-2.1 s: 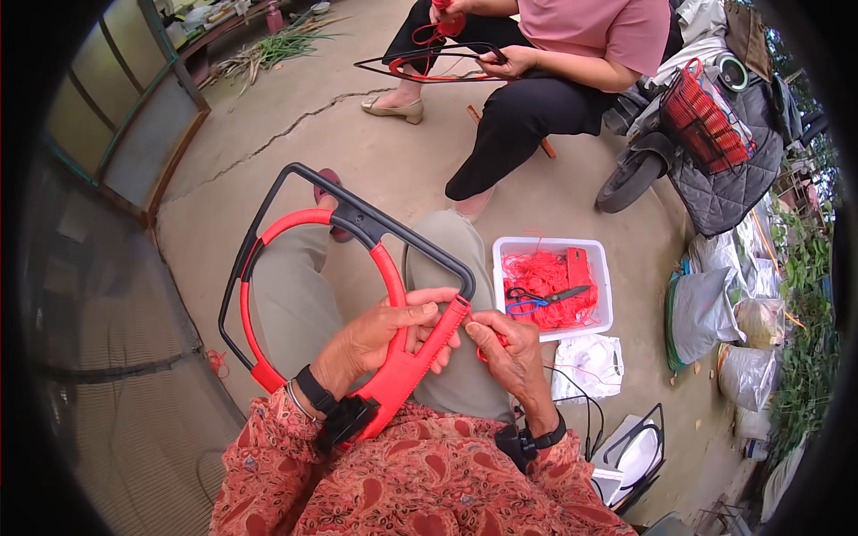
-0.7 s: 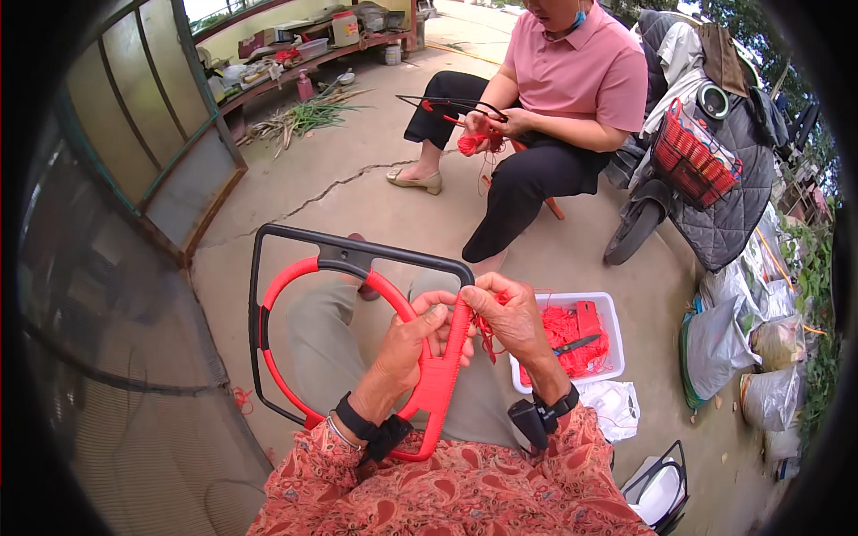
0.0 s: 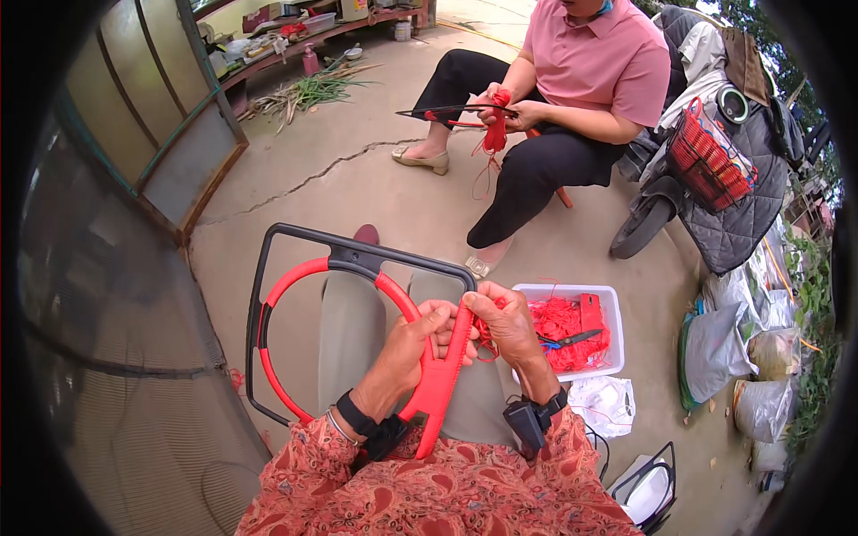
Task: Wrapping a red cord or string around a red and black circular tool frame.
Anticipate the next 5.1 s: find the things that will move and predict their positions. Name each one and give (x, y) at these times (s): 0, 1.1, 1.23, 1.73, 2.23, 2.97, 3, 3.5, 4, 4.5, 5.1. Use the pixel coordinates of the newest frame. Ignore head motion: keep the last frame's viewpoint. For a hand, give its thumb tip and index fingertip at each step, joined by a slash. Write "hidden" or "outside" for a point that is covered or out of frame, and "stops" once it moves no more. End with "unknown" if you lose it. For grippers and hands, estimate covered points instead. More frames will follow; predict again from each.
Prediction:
red and black hoop frame: (441, 371) (479, 369) (481, 369) (528, 372) (495, 371) (443, 351) (444, 349) (445, 344) (453, 340) (454, 343) (471, 354)
red cord bundle: (488, 328) (517, 287) (524, 286) (574, 291) (526, 270) (462, 244) (463, 242) (469, 268) (490, 299) (499, 295) (527, 294)
left hand: (442, 307)/(459, 313) (476, 391)/(489, 346) (474, 393)/(488, 349) (517, 398)/(532, 363) (491, 397)/(506, 363) (440, 375)/(459, 346) (440, 375)/(459, 346) (427, 310)/(428, 284) (446, 263)/(465, 254) (460, 258)/(475, 259) (487, 266)/(498, 263)
right hand: (470, 295)/(471, 308) (497, 241)/(500, 261) (499, 245)/(503, 264) (558, 248)/(555, 265) (500, 241)/(499, 259) (425, 227)/(434, 250) (426, 227)/(436, 251) (441, 239)/(448, 255) (479, 261)/(480, 273) (486, 275)/(486, 289) (518, 270)/(521, 282)

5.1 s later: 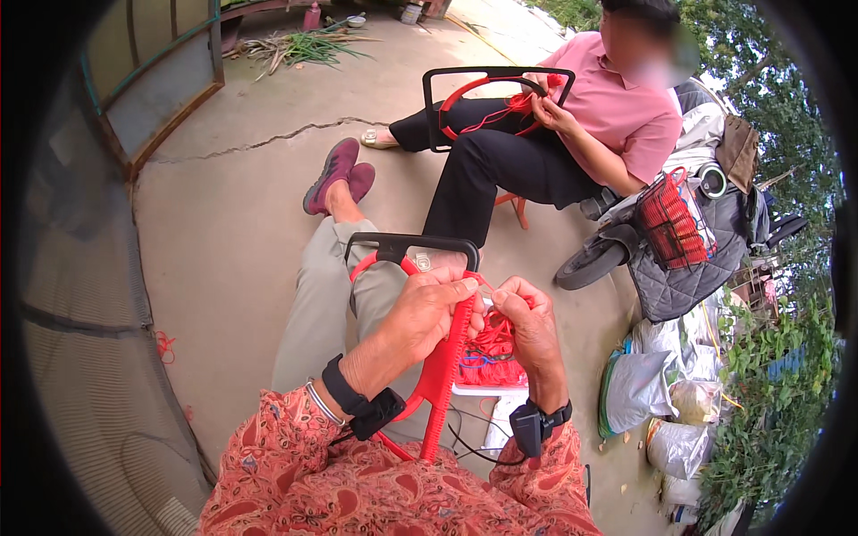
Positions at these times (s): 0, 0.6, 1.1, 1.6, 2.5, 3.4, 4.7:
red cord bundle: (504, 316) (489, 320) (487, 326) (483, 330) (485, 317) (482, 327) (457, 218)
left hand: (471, 282)/(480, 280) (457, 326)/(473, 284) (431, 300)/(447, 311) (440, 303)/(450, 316) (441, 307)/(453, 319) (418, 280)/(424, 270) (438, 212)/(447, 205)
right hand: (499, 291)/(499, 303) (500, 290)/(492, 298) (469, 306)/(473, 323) (487, 305)/(475, 321) (487, 279)/(470, 296) (474, 308)/(460, 324) (467, 239)/(477, 195)

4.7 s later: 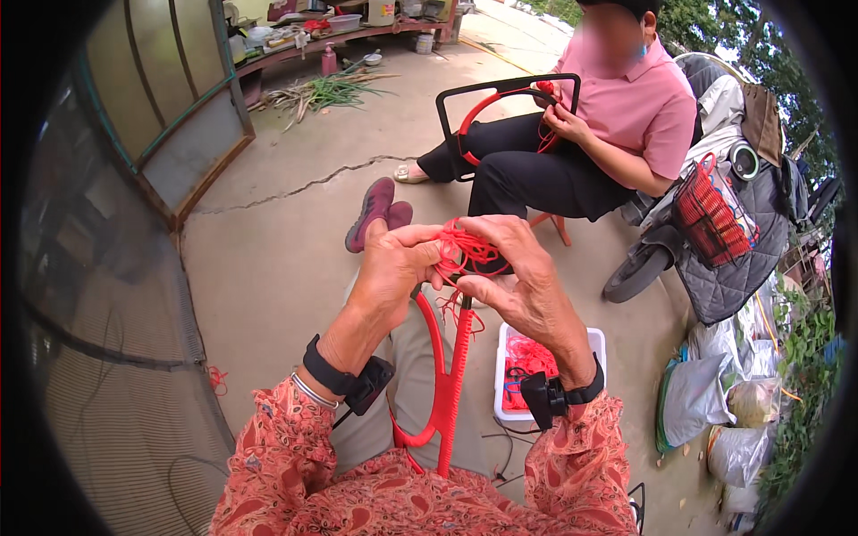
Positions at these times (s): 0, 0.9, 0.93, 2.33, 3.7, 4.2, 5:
red cord bundle: (464, 252) (488, 300) (488, 299) (601, 363) (551, 359) (506, 333) (502, 332)
left hand: (446, 248)/(458, 239) (452, 316)/(463, 304) (447, 315)/(459, 302) (459, 318)/(467, 311) (274, 363)/(307, 338) (457, 312)/(467, 305) (467, 312)/(475, 302)
right hand: (474, 272)/(478, 228) (488, 294)/(471, 291) (492, 290)/(476, 289) (584, 369)/(586, 364) (548, 359)/(546, 352) (487, 331)/(487, 335) (492, 322)/(488, 320)

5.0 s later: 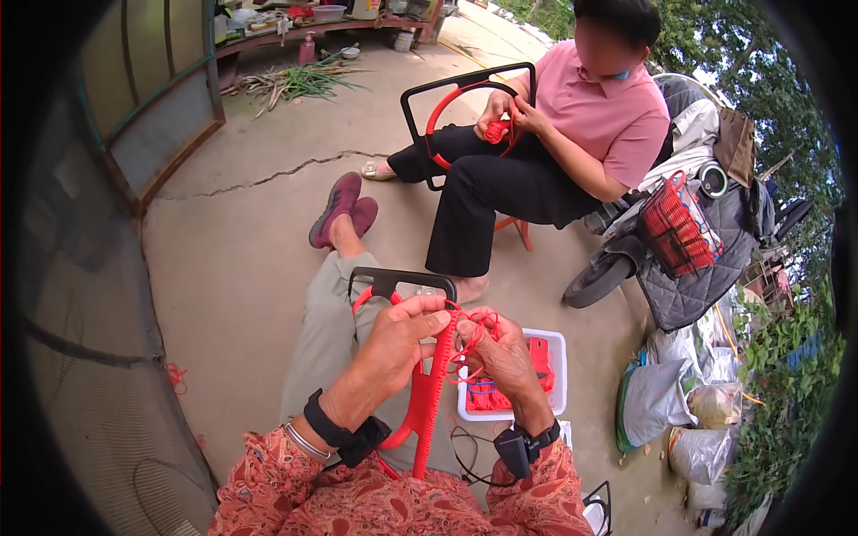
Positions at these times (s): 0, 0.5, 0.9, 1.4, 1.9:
red cord bundle: (476, 332) (475, 324) (508, 313) (501, 306) (491, 319)
left hand: (441, 312)/(448, 302) (446, 313)/(452, 298) (435, 300)/(447, 307) (430, 305)/(439, 311) (396, 316)/(399, 269)
right hand: (466, 322)/(461, 320) (462, 318)/(464, 331) (495, 298)/(493, 317) (495, 285)/(489, 301) (482, 305)/(473, 306)

